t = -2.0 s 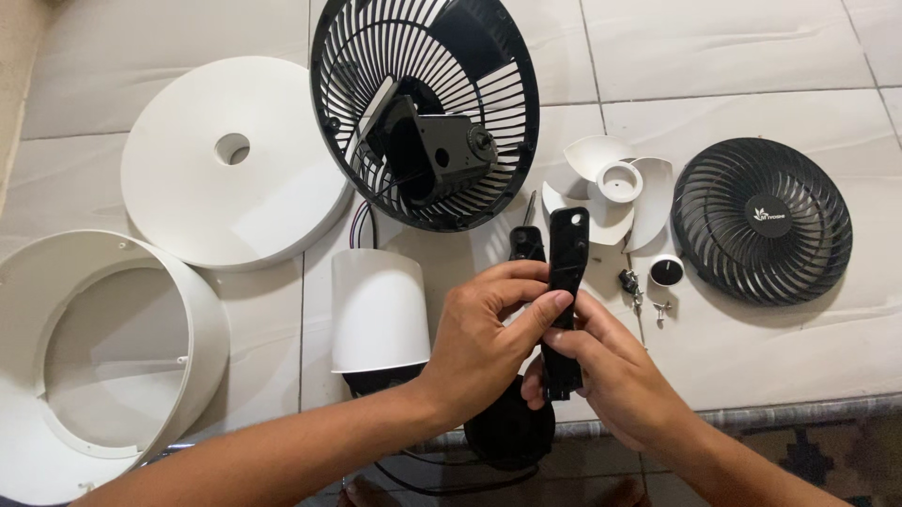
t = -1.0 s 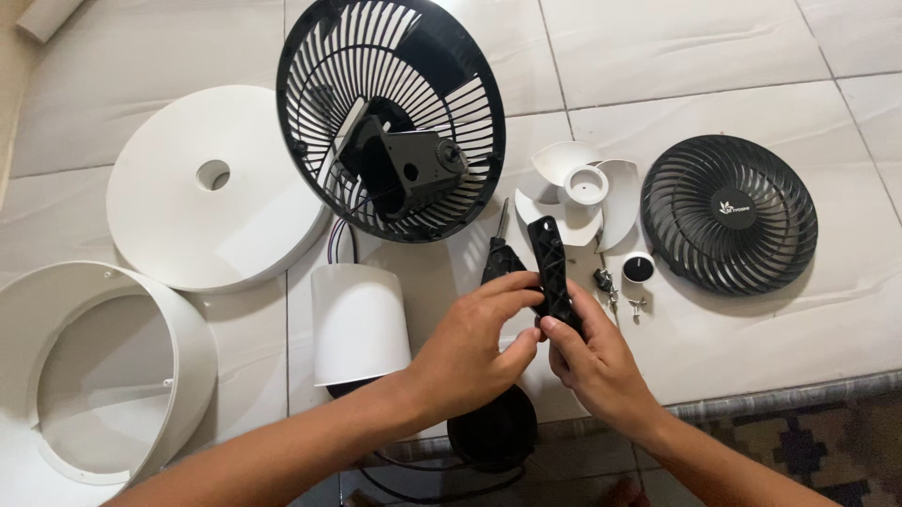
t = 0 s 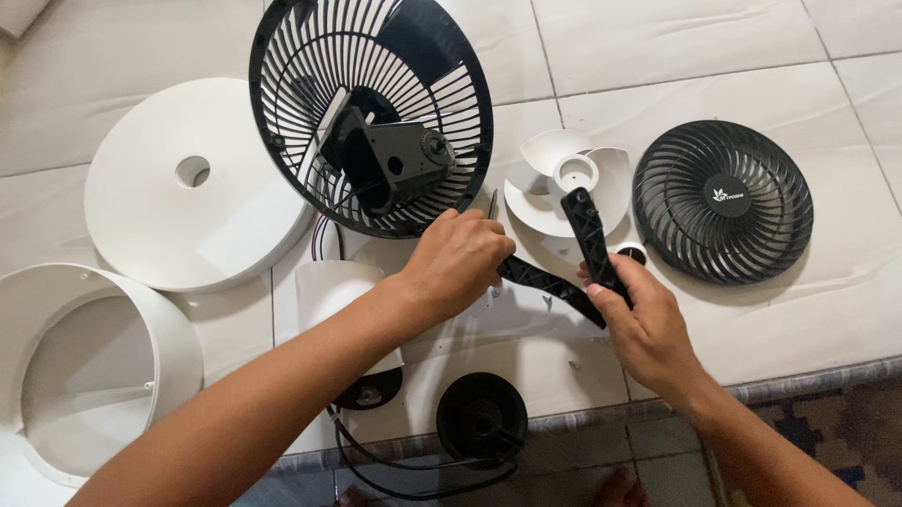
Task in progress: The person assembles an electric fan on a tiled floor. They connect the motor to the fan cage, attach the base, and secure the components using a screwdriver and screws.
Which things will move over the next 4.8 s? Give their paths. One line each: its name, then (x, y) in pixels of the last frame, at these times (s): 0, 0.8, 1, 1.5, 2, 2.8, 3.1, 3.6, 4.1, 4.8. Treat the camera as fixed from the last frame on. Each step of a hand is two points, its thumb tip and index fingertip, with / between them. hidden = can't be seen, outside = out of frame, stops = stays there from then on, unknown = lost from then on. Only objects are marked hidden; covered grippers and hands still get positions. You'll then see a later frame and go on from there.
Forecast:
black plastic bracket arm: (596, 253) (593, 259) (595, 257) (601, 256) (594, 250) (549, 221) (559, 216) (554, 211) (552, 205) (547, 199)
black plastic bracket arm: (550, 286) (556, 308) stops
fan motor in black housing: (392, 159) (392, 159) (392, 159) (396, 164) (303, 149) (128, 274) (224, 336) (178, 349) (188, 296) (182, 207)
black rear fan cage: (371, 113) (371, 113) (371, 113) (361, 119) (357, 143) (169, 216) (125, 235) (60, 256) (130, 232) (300, 179)
left hand: (494, 285)/(496, 263) (495, 286)/(489, 252) (461, 210)/(437, 149) (410, 211)/(385, 162) (369, 197)/(305, 79) (356, 257)/(212, 141) (401, 286)/(311, 209) (394, 283)/(308, 194) (394, 259)/(296, 150) (197, 159)/(279, 134)
right hand: (596, 286)/(586, 271) (594, 293)/(582, 275) (596, 295)/(584, 277) (604, 294)/(589, 274) (600, 291)/(590, 279) (555, 265)/(546, 252) (565, 264)/(558, 251) (565, 266)/(551, 245) (566, 260)/(554, 239) (560, 251)/(545, 226)

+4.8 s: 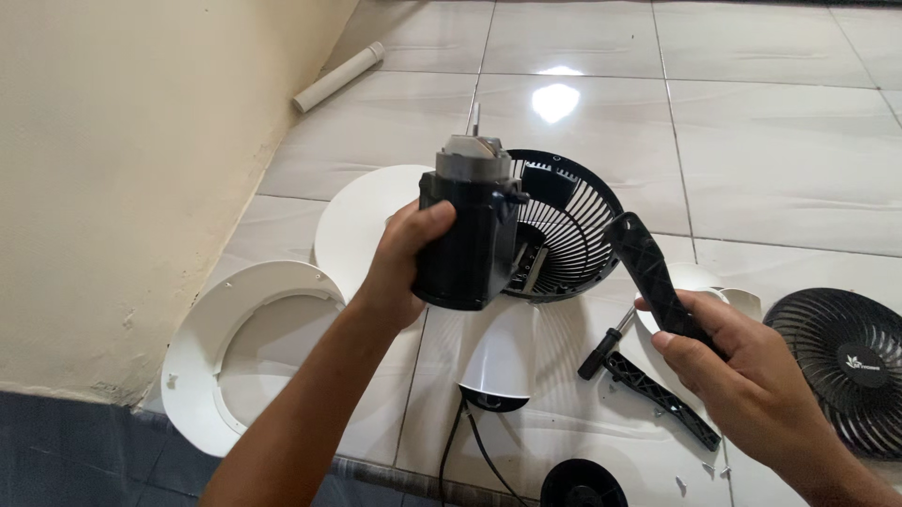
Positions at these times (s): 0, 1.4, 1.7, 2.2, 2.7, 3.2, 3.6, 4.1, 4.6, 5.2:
black plastic bracket arm: (660, 293) (625, 302) (620, 305) (613, 306) (611, 305) (605, 302) (604, 302) (602, 301) (600, 293) (599, 290)
fan motor in black housing: (467, 228) (517, 284) (529, 288) (528, 289) (536, 293) (537, 291) (540, 291) (538, 290) (537, 292) (530, 293)
black rear fan cage: (536, 225) (498, 279) (504, 279) (496, 287) (499, 288) (498, 288) (499, 288) (501, 290) (502, 292) (497, 296)
white cylindrical fan body with cord: (498, 355) (506, 424) (507, 424) (502, 431) (504, 432) (506, 435) (507, 434) (512, 435) (515, 438) (514, 444)
left hand: (442, 209)/(474, 205) (487, 221)/(542, 278) (491, 230)/(533, 291) (490, 223)/(527, 290) (497, 224)/(542, 288) (499, 217)/(536, 286) (500, 221)/(543, 286) (499, 221)/(542, 289) (497, 227)/(544, 288) (495, 226)/(553, 289)
right hand: (668, 338)/(654, 317) (645, 304)/(599, 277) (638, 303)/(593, 289) (631, 305)/(588, 286) (624, 308)/(589, 277) (619, 310)/(595, 269) (614, 313)/(596, 272) (607, 315)/(595, 269) (601, 321)/(594, 270) (603, 323)/(597, 273)

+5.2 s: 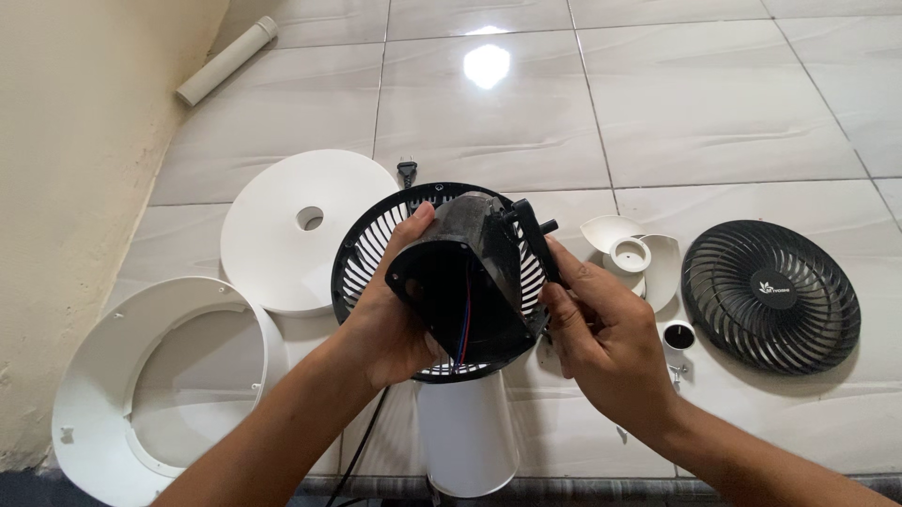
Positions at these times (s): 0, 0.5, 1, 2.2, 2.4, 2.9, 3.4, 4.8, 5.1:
black plastic bracket arm: (543, 261) (542, 260) (542, 262) (537, 261) (538, 260) (535, 266) (540, 257) (546, 293) (551, 289)
fan motor in black housing: (461, 277) (455, 279) (453, 281) (450, 284) (451, 283) (447, 291) (455, 284) stops
left hand: (424, 205)/(496, 264) (423, 207)/(492, 264) (423, 210)/(488, 269) (416, 217)/(484, 276) (418, 217)/(482, 282) (414, 219)/(478, 285) (416, 213)/(484, 273) stops
right hand: (549, 295)/(539, 242) (546, 303)/(541, 240) (549, 300)/(545, 239) (542, 309)/(550, 246) (541, 308)/(549, 245) (544, 312)/(551, 253) (546, 300)/(547, 240) (540, 283)/(537, 247) (546, 288)/(539, 246)

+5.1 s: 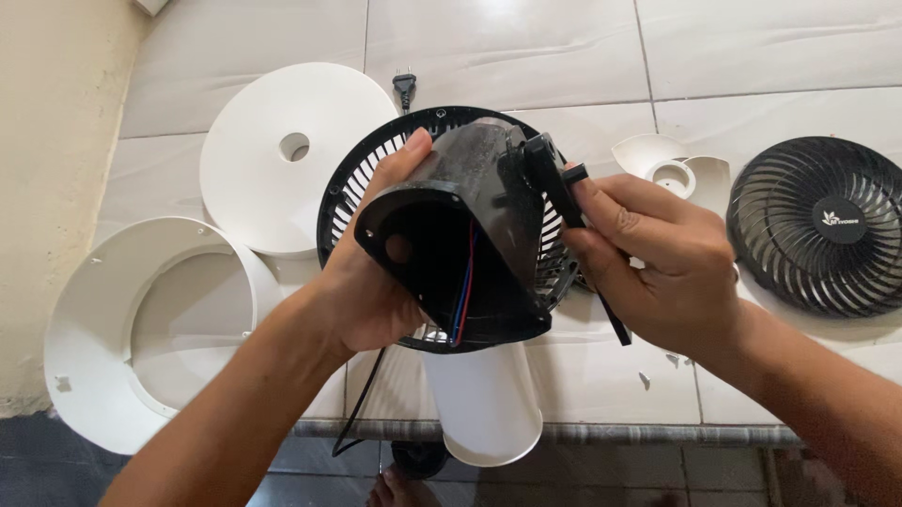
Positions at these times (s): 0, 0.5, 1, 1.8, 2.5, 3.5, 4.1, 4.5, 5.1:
black plastic bracket arm: (575, 234) (568, 233) (592, 246) (586, 302) (583, 300) (588, 285) (556, 268) (566, 258) (560, 274)
fan motor in black housing: (458, 232) (446, 231) (472, 236) (463, 280) (472, 272) (469, 269) (470, 259) stops
white cylindrical fan body with cord: (482, 403) (480, 402) (480, 404) (479, 422) (475, 422) (457, 416) (455, 416) (464, 410) (463, 410)
left hand: (414, 135)/(485, 217) (400, 144)/(485, 210) (416, 156)/(492, 223) (458, 234)/(472, 269) (504, 278)/(478, 248) (490, 239)/(479, 261) (497, 225)/(488, 250) (500, 233)/(479, 232) (479, 220)/(484, 221)
right hand: (569, 232)/(562, 181) (566, 231)/(560, 184) (618, 193)/(570, 168) (572, 260)/(540, 186) (550, 278)/(515, 261) (567, 258)/(578, 277) (550, 254)/(551, 279) (550, 252)/(569, 284) (550, 263)/(566, 295)

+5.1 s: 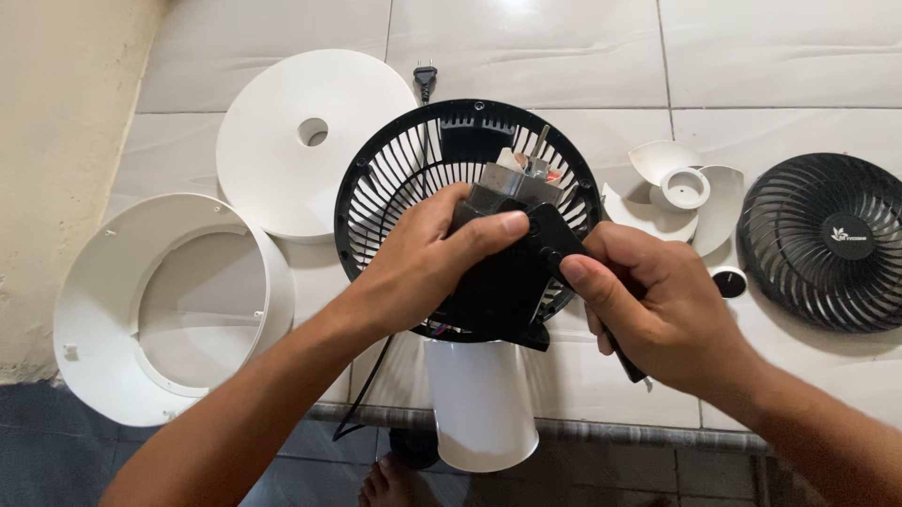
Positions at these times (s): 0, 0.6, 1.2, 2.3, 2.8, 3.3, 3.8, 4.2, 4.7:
black plastic bracket arm: (581, 279) (582, 289) (596, 269) (600, 263) (591, 256) (587, 257) (604, 253) (591, 263) (601, 258)
fan motor in black housing: (498, 253) (500, 254) (496, 263) (496, 273) (493, 257) (488, 262) (495, 275) (503, 259) (503, 269)
black rear fan cage: (467, 221) (472, 223) (472, 226) (471, 238) (463, 236) (452, 238) stops
white cylindrical fan body with cord: (479, 404) (480, 402) (470, 400) (503, 445) (512, 437) (489, 444) stops
left hand: (511, 220)/(507, 222) (530, 249)/(502, 224) (530, 271)/(505, 237) (518, 274)/(510, 263) (503, 230)/(510, 251) (486, 224)/(507, 252) (498, 229)/(514, 257) (498, 219)/(521, 255) (499, 224)/(520, 261)
right hand: (572, 268)/(584, 299) (569, 265)/(583, 299) (583, 262)/(610, 296) (587, 260)/(608, 284) (564, 232)/(584, 271) (564, 222)/(570, 269) (569, 228)/(603, 270) (567, 227)/(576, 276) (568, 224)/(595, 277)

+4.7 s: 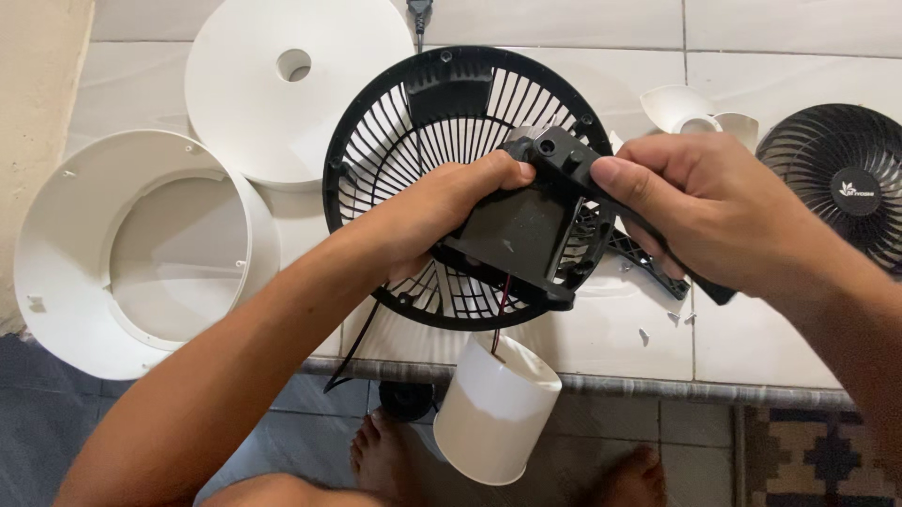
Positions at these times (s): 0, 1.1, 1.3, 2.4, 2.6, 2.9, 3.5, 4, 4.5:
black plastic bracket arm: (631, 208) (626, 221) (630, 211) (630, 217) (623, 216) (627, 194) (665, 160) (639, 199) (590, 181)
fan motor in black housing: (519, 218) (518, 219) (515, 225) (516, 242) (515, 243) (515, 237) (467, 222) (431, 226) (375, 191)
black rear fan cage: (468, 187) (460, 192) (458, 194) (464, 203) (461, 202) (458, 203) (447, 192) (460, 197) (413, 181)
white cylindrical fan body with cord: (495, 407) (494, 413) (491, 415) (493, 423) (490, 425) (486, 426) (475, 421) (460, 417) (419, 412)
left hand: (520, 166)/(536, 210) (522, 166)/(537, 217) (519, 170)/(533, 218) (531, 182)/(533, 241) (533, 182)/(536, 243) (533, 183)/(533, 243) (486, 169)/(496, 216) (442, 187)/(455, 208) (385, 167)/(395, 166)
right hand: (598, 169)/(620, 229) (604, 176)/(569, 150) (605, 174)/(571, 148) (596, 177)/(560, 155) (605, 175)/(566, 155) (598, 177)/(562, 162) (625, 161)/(614, 160) (593, 204)/(598, 194) (556, 167)/(557, 180)

